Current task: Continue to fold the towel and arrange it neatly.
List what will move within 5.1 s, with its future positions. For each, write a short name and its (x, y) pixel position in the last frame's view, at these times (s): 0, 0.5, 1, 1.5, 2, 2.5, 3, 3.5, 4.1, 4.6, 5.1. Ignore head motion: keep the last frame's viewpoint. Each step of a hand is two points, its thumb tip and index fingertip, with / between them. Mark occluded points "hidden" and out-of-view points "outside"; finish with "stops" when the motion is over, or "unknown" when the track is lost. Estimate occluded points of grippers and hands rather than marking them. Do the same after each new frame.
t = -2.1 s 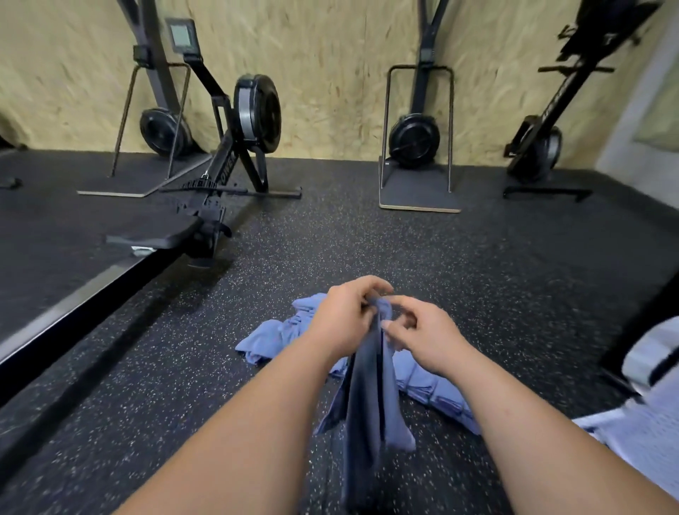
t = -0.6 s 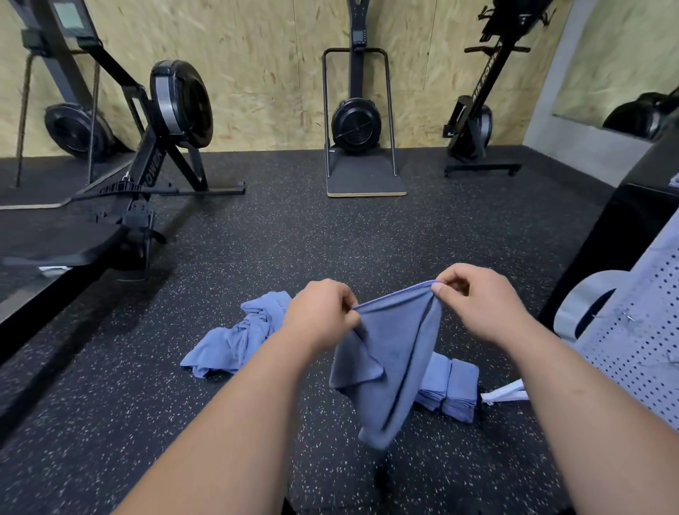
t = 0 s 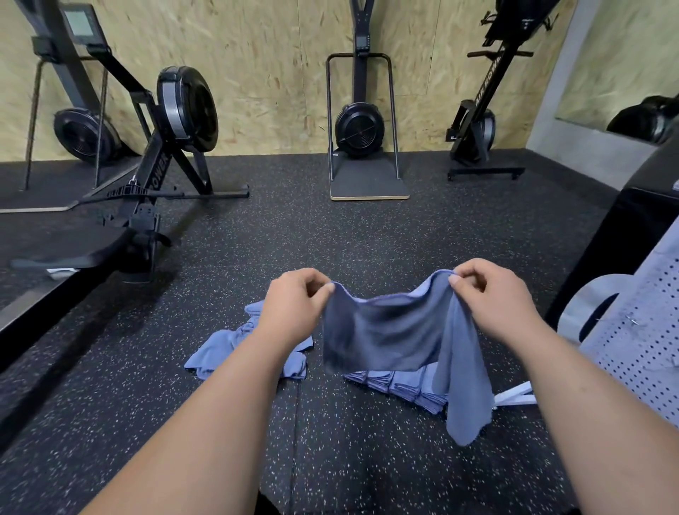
blue microfiber towel: (408, 334) (372, 389) (390, 353) (396, 360) (388, 359) (369, 324) (388, 379) (374, 373) (388, 369) (372, 358) (350, 329)
left hand: (330, 287)/(329, 293) (385, 293)/(386, 296) (358, 271)/(361, 277) (385, 301)/(389, 276) (363, 289)/(363, 296) (311, 271)/(314, 278) (358, 309)/(361, 297) (374, 304)/(379, 286) (373, 301)/(378, 289) (344, 278)/(348, 279) (266, 261)/(269, 259)
right hand: (453, 278)/(454, 284) (396, 299)/(398, 297) (410, 318)/(417, 315) (405, 301)/(406, 302) (419, 311)/(424, 311) (438, 300)/(442, 303) (412, 307)/(394, 296) (385, 303)/(392, 303) (387, 312)/(390, 309) (403, 326)/(402, 317) (437, 339)/(440, 339)

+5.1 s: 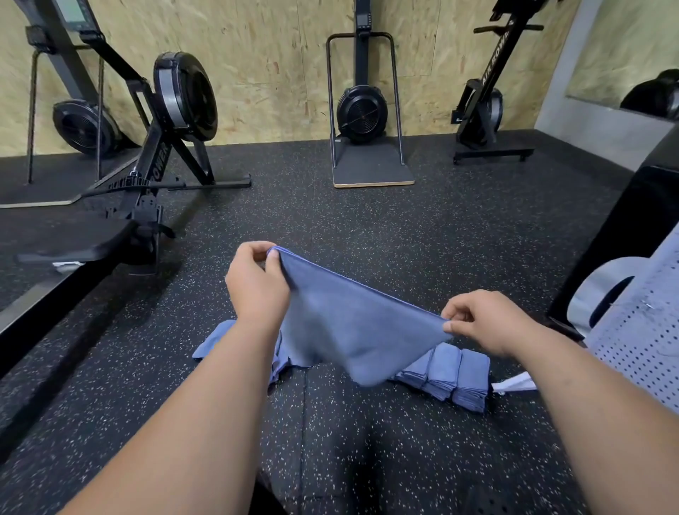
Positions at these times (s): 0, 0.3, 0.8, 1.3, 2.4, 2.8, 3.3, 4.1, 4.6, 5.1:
blue microfiber towel: (355, 319) (364, 320) (381, 311) (377, 314) (389, 320) (389, 320) (398, 344) (400, 333) (411, 314) (387, 326)
left hand: (268, 251)/(272, 249) (273, 257)/(276, 256) (279, 269)/(282, 268) (259, 267)/(266, 270) (277, 254)/(281, 259) (311, 278)/(315, 279) (380, 279)/(382, 280) (365, 289)/(373, 274) (383, 307)/(378, 290) (365, 266)/(367, 264)
right hand: (445, 327)/(448, 327) (457, 297)/(467, 310) (487, 264)/(484, 251) (467, 259)/(473, 257) (498, 245)/(501, 244) (464, 261)/(465, 264) (399, 273)/(397, 273) (411, 270)/(408, 267) (435, 255)/(428, 245) (453, 281)/(451, 278)

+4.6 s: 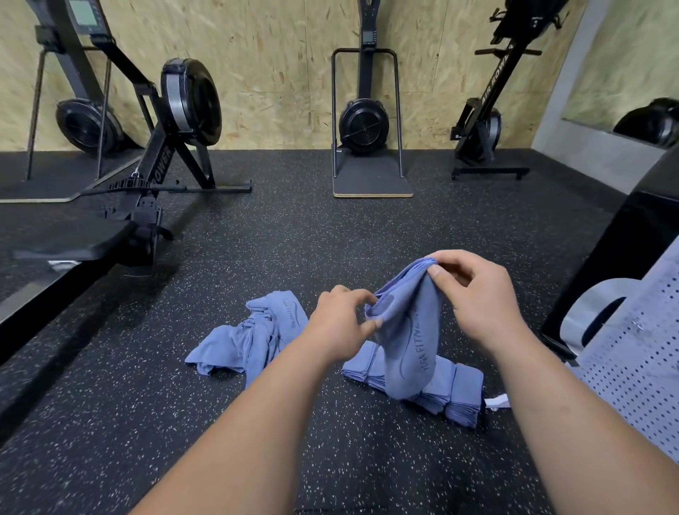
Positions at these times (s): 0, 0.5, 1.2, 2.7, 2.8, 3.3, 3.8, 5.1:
blue microfiber towel: (410, 327) (385, 338) (393, 322) (392, 348) (386, 329) (373, 311) (398, 323) (403, 369)
left hand: (381, 319)/(377, 302) (366, 279)/(367, 276) (354, 283)/(350, 287) (380, 280)/(379, 282) (362, 263)/(362, 266) (288, 261)/(291, 261) (359, 260)/(353, 266) (407, 327)/(413, 310)
right hand: (434, 271)/(428, 261) (451, 296)/(449, 293) (450, 287)/(447, 287) (408, 335)/(412, 324) (419, 342)/(424, 330) (445, 299)/(448, 295) (435, 286)/(454, 291) (423, 309)/(430, 303)

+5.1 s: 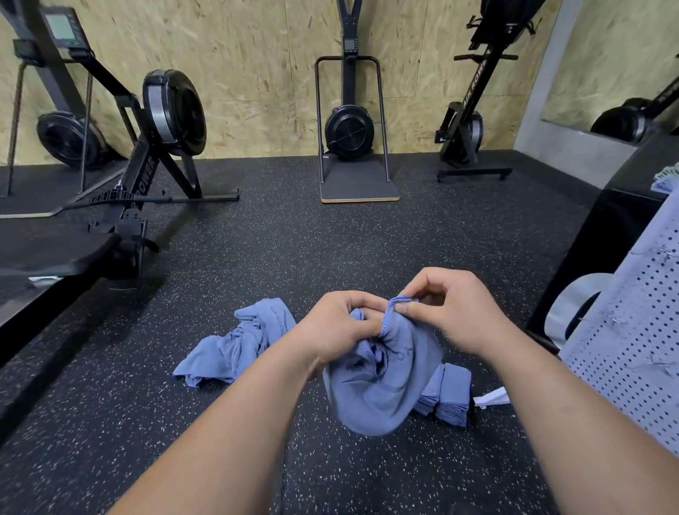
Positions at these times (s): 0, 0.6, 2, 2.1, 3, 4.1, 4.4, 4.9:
blue microfiber towel: (382, 372) (382, 362) (375, 350) (385, 336) (369, 317) (382, 296) (381, 319) (378, 316)
left hand: (385, 330)/(390, 313) (386, 316)/(391, 309) (373, 295)/(377, 291) (336, 268)/(339, 276) (292, 280)/(291, 279) (289, 256)/(279, 264) (289, 271)/(287, 285) (288, 276)/(280, 265)
right hand: (399, 312)/(405, 305) (396, 303)/(401, 293) (402, 306)/(409, 299) (421, 290)/(429, 287) (451, 307)/(459, 308) (476, 258)/(482, 265) (458, 271)/(466, 278) (451, 284)/(449, 272)

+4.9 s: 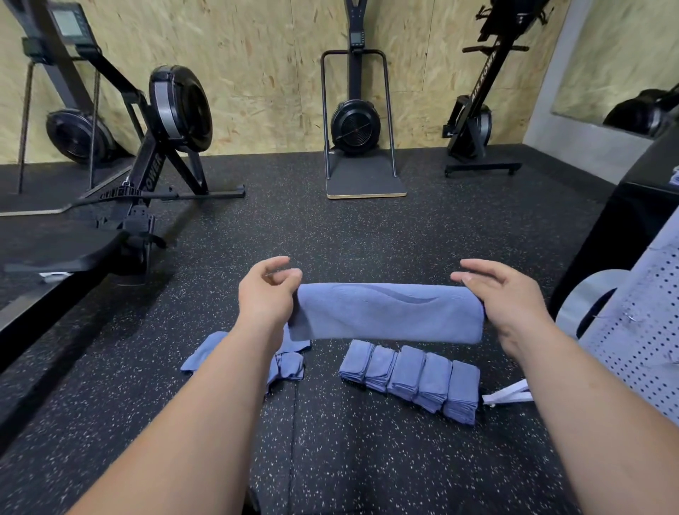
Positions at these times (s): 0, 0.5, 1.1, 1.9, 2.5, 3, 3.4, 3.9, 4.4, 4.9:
blue microfiber towel: (387, 312) (386, 316) (389, 305) (381, 293) (382, 306) (382, 321) (384, 313) (370, 299) (399, 313) (386, 357)
left hand: (295, 272)/(287, 261) (322, 312)/(321, 284) (324, 290)/(317, 292) (293, 254)/(286, 287) (311, 288)/(307, 299) (319, 290)/(302, 306) (362, 305)/(350, 308) (374, 285)/(360, 306) (381, 286)/(373, 307) (376, 319)/(366, 337)
right hand: (462, 280)/(460, 268) (456, 315)/(448, 286) (464, 292)/(456, 278) (462, 264)/(463, 270) (450, 302)/(446, 297) (437, 304)/(439, 304) (405, 297)/(408, 285) (393, 304)/(372, 293) (406, 302)/(415, 286) (395, 318)/(392, 331)

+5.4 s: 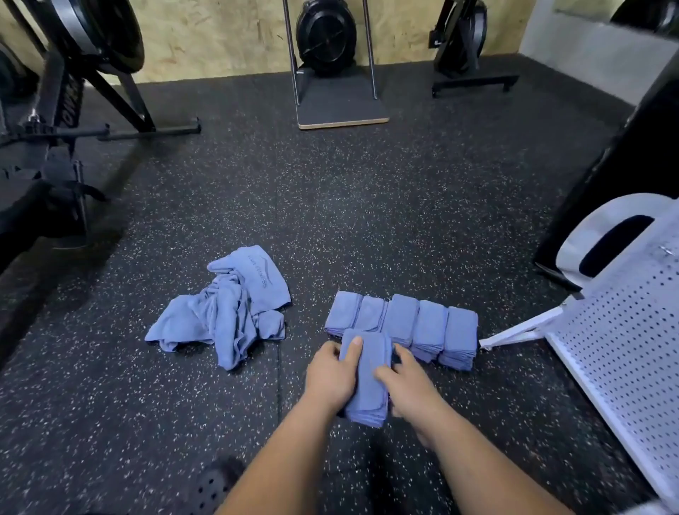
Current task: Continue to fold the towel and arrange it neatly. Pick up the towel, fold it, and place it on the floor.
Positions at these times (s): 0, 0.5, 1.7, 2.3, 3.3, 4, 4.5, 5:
blue microfiber towel: (367, 377) (374, 321) (376, 311) (376, 311) (376, 311) hidden hidden hidden
blue microfiber towel: (228, 319) (228, 319) (228, 319) (228, 319) (227, 311) (226, 399) (304, 449) (303, 432)
left hand: (360, 337)/(351, 360) (359, 324)/(362, 296) (371, 321)/(371, 299) (302, 330)/(303, 304) (209, 308)/(218, 301) (170, 306)/(160, 274) (280, 365)/(263, 338) (322, 325)/(316, 335)
right hand: (380, 372)/(374, 349) (383, 331)/(396, 315) (382, 322)/(386, 300) (328, 318)/(332, 296) (252, 314)/(249, 296) (201, 358)/(219, 326) (261, 305)/(272, 327) (320, 373)/(329, 333)

